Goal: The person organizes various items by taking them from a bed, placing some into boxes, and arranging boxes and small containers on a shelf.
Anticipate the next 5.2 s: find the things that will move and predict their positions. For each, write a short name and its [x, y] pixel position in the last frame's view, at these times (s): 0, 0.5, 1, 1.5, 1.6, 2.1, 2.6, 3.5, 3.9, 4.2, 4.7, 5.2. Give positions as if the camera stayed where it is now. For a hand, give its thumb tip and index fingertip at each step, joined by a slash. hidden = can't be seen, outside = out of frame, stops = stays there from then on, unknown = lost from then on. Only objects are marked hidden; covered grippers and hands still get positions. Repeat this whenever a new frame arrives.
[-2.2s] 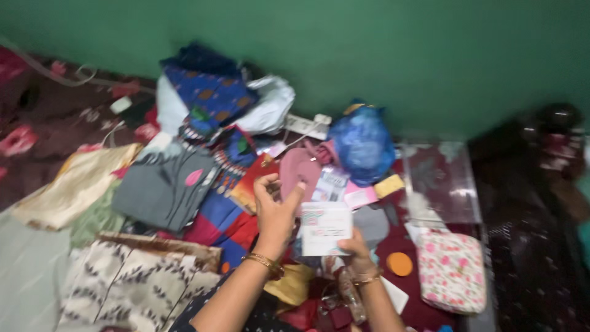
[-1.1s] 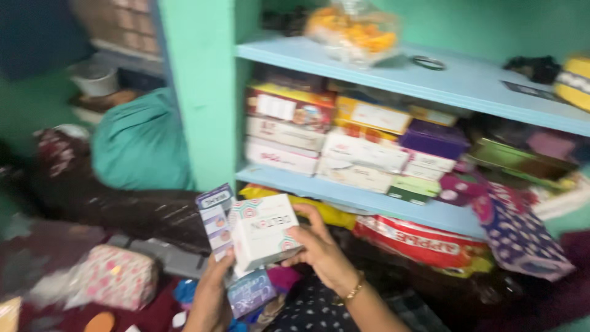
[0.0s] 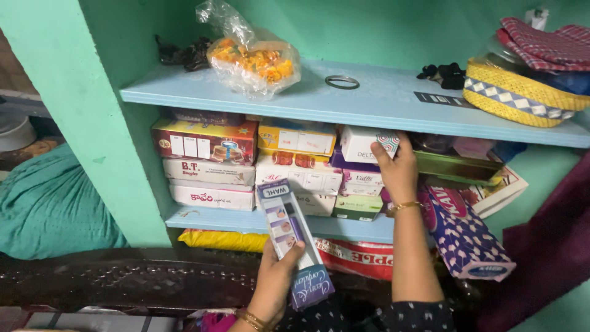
purple Wahl trimmer package: [294, 243] [305, 244] [309, 241] [363, 199] [382, 181] [412, 146] [409, 141] [404, 135] [402, 137] [402, 137] hidden hidden
left hand: [300, 244]/[294, 234] [310, 242]/[304, 232] [311, 239]/[306, 229] [349, 209]/[338, 195] [353, 193]/[317, 169] [362, 166]/[341, 132] [347, 156]/[321, 128] [364, 170]/[354, 128] [370, 177]/[366, 132] [323, 236]/[315, 190] outside outside
right hand: [371, 142]/[391, 128] [364, 147]/[392, 129] [384, 161]/[411, 148] [405, 222]/[407, 196] [426, 197]/[426, 174] [435, 144]/[453, 140] [432, 153]/[447, 143] [436, 146]/[459, 146] [438, 157]/[456, 150] [334, 207]/[345, 198] outside/[174, 323] outside

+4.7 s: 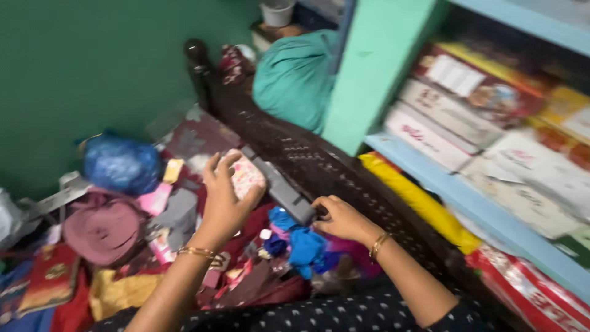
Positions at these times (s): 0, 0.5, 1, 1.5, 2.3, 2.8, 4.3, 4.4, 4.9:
long gray case: [281, 189] [281, 189] [252, 173] [230, 168] [209, 201] [214, 211] stops
white packet with feathered flower brooch: hidden [193, 156] [193, 156] [193, 156] [193, 156] [223, 160] [215, 174] [203, 162] [112, 174]
bright blue cloth: [301, 242] [290, 234] [270, 242] stops
left hand: [264, 188]/[242, 154] [157, 200]/[157, 193] [134, 214]/[138, 210] [141, 213]/[146, 209] [145, 213]/[148, 213] [160, 219]/[159, 220] [158, 216]/[158, 216] [159, 213]/[160, 212] [176, 198]/[177, 188]
right hand: [315, 226]/[315, 207] [293, 247]/[298, 223] [284, 214]/[300, 189] [248, 221]/[270, 195] [245, 245]/[251, 216] [263, 173]/[263, 177] [250, 198]/[255, 192] [244, 190]/[248, 182] [205, 206]/[213, 181]

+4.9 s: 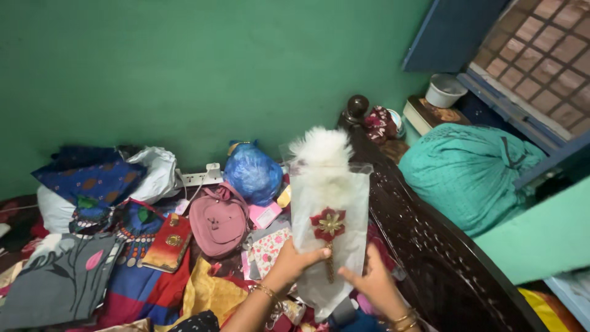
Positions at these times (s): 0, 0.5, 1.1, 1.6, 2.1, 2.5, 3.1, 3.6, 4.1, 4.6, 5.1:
white packet with feathered flower brooch: [328, 226] [352, 263] [327, 241] [308, 219] [350, 203] [354, 204] [349, 214] [328, 218] [370, 252] [379, 260] [510, 320]
left hand: [326, 251]/[323, 238] [330, 272]/[330, 264] [313, 242]/[320, 238] [290, 220]/[295, 214] [335, 278]/[332, 257] [338, 287]/[334, 261] [336, 289]/[339, 257] [321, 258]/[323, 251] [332, 283]/[335, 273] [335, 278]/[338, 278] [367, 293]/[375, 285]
right hand: [342, 269]/[352, 244] [382, 184]/[383, 172] [369, 229]/[357, 211] [346, 280]/[338, 265] [363, 268]/[361, 256] [368, 270]/[366, 258] [365, 270]/[356, 261] [355, 286]/[353, 270] [366, 276]/[364, 264] [367, 285]/[367, 267] [488, 325]/[484, 302]

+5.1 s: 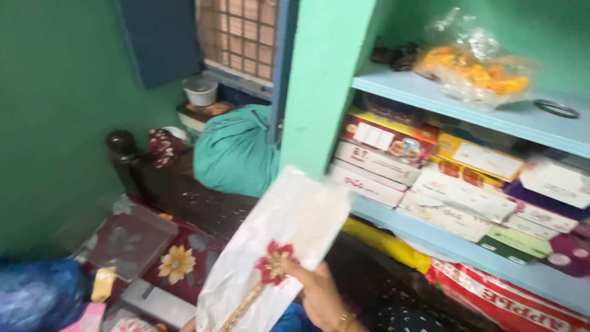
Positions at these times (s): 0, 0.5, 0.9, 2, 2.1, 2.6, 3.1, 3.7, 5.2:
white packet with feathered flower brooch: [272, 258] [421, 245] [485, 195] [470, 145] [482, 147] [474, 156] [486, 153] [482, 141] [482, 141]
left hand: [222, 303]/[229, 288] [348, 224]/[345, 191] [400, 149]/[403, 123] [406, 159]/[401, 115] [405, 159]/[398, 109] [419, 147]/[394, 100] [421, 170]/[407, 124] [408, 187]/[411, 133] outside
right hand: [284, 263]/[282, 245] [441, 250]/[442, 225] [493, 213]/[494, 193] [456, 125]/[465, 123] [452, 130]/[463, 124] [464, 144]/[457, 141] [514, 149]/[504, 135] [475, 175]/[478, 165] [248, 314]/[249, 312]

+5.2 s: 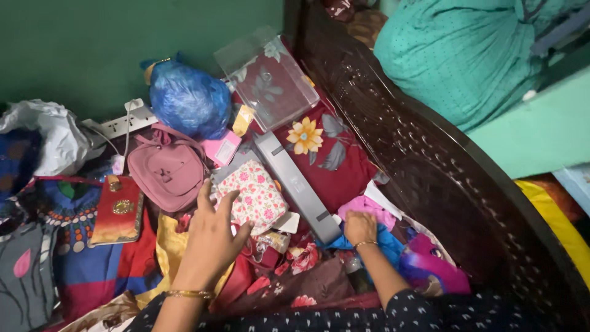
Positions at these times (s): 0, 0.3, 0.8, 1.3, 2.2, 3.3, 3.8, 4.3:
small white bottle with red label: hidden hidden [338, 179] [340, 242] outside hidden hidden hidden
left hand: [250, 223]/[235, 190] [242, 218]/[226, 186] [285, 205]/[276, 179] [330, 236]/[316, 196] unknown
right hand: [348, 220]/[349, 218] [342, 223]/[334, 215] [345, 190]/[341, 173] [344, 265]/[341, 230] outside unknown

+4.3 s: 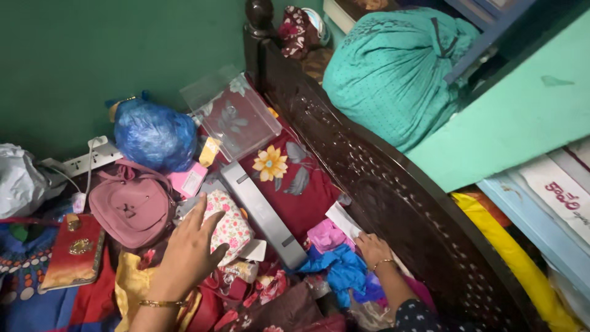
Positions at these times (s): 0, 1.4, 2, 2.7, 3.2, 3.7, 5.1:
left hand: [226, 246]/[222, 207] outside outside outside outside outside outside
right hand: [364, 252]/[353, 236] outside outside outside outside outside outside

